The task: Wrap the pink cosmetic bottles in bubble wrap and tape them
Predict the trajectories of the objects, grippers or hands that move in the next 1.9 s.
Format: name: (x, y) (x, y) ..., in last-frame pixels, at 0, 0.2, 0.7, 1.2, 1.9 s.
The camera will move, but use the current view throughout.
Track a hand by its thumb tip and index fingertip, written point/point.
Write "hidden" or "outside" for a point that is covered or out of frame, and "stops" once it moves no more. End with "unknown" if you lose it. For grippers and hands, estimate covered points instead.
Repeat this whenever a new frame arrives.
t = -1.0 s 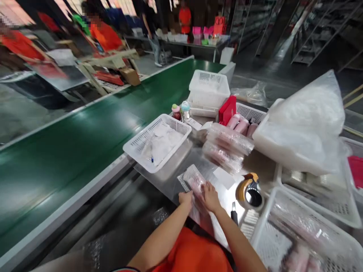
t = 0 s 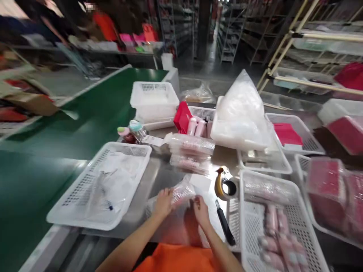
pink bottle in bubble wrap: (176, 195) (175, 207) (175, 207) (162, 215) (164, 210)
yellow tape dispenser: (225, 184) (227, 185) hidden hidden (176, 208)
left hand: (173, 206)/(174, 190) (172, 215)/(176, 197) (173, 217)/(173, 199) (171, 214)/(173, 203) (168, 209)/(168, 193)

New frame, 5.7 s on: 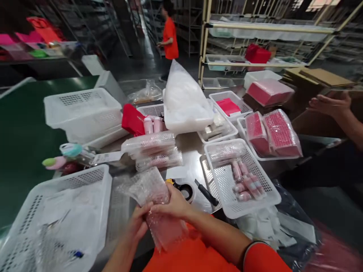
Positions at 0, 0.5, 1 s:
pink bottle in bubble wrap: (157, 206) (224, 183) (227, 186)
left hand: (154, 202)/(153, 195) (189, 182)/(184, 180) (181, 191)/(178, 192)
right hand: (149, 211)/(156, 186) (231, 171)/(231, 171) (225, 176)/(225, 172)

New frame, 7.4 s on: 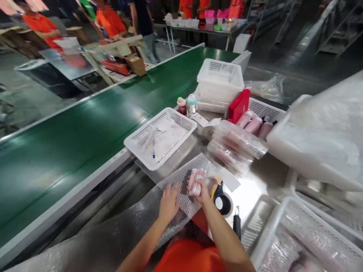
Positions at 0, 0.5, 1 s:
pink cosmetic bottle: (196, 182) (209, 209) hidden
long bubble wrap sheet: (139, 223) (153, 212) (153, 209)
left hand: (183, 202)/(182, 197) (188, 194)/(185, 178) (191, 195)/(189, 177)
right hand: (199, 179)/(194, 180) (205, 211)/(207, 195) unknown

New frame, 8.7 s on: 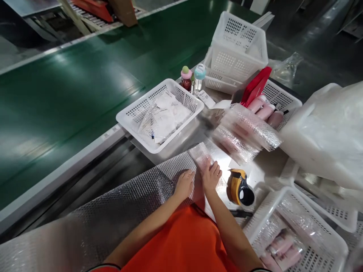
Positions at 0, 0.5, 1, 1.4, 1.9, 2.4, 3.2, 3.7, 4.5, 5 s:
pink cosmetic bottle: (205, 165) (189, 175) (198, 165) stops
black utility knife: (239, 214) (239, 214) (239, 214) (239, 214) (234, 214) (216, 199) (189, 176) (221, 210) (223, 218) (223, 218)
long bubble wrap sheet: (130, 208) (122, 214) (135, 205) (139, 206) (140, 206) (128, 205) (125, 201) (129, 201) (95, 230) (95, 230)
left hand: (191, 181)/(196, 172) (186, 168)/(184, 174) (197, 165)/(193, 157) (200, 167)/(199, 156) (184, 173)/(181, 161) (177, 176)/(179, 160) (176, 173)/(175, 158) (176, 174)/(174, 158) (176, 174)/(176, 171) unknown
right hand: (203, 171)/(209, 159) (189, 182)/(185, 174) (197, 170)/(197, 157) (199, 174)/(205, 161) (231, 210)/(237, 213) unknown

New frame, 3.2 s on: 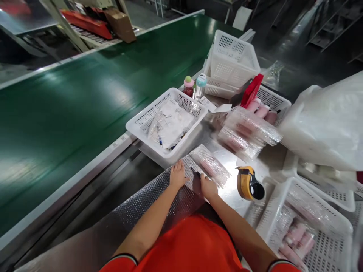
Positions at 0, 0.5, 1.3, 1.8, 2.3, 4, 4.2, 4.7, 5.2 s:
pink cosmetic bottle: (211, 167) (211, 167) (208, 165) (209, 166) (207, 167) (200, 169) (206, 169) (209, 171) (197, 181)
yellow tape dispenser: (250, 185) (250, 185) (250, 185) (250, 185) (250, 185) (215, 176) (212, 197) (213, 200) (225, 201)
black utility knife: (200, 178) (234, 208) (237, 215) stops
long bubble wrap sheet: (145, 208) (148, 208) (118, 240) (118, 240) hidden hidden hidden hidden hidden
left hand: (187, 176)/(185, 162) (187, 178)/(183, 161) (188, 177)/(188, 174) unknown
right hand: (206, 185)/(202, 178) (236, 209)/(241, 198) (215, 174)/(212, 163) (212, 175)/(212, 164) (220, 188)/(216, 176) (218, 172)/(217, 180) (216, 193)/(214, 201) (218, 202)/(214, 209) (235, 205)/(231, 212)

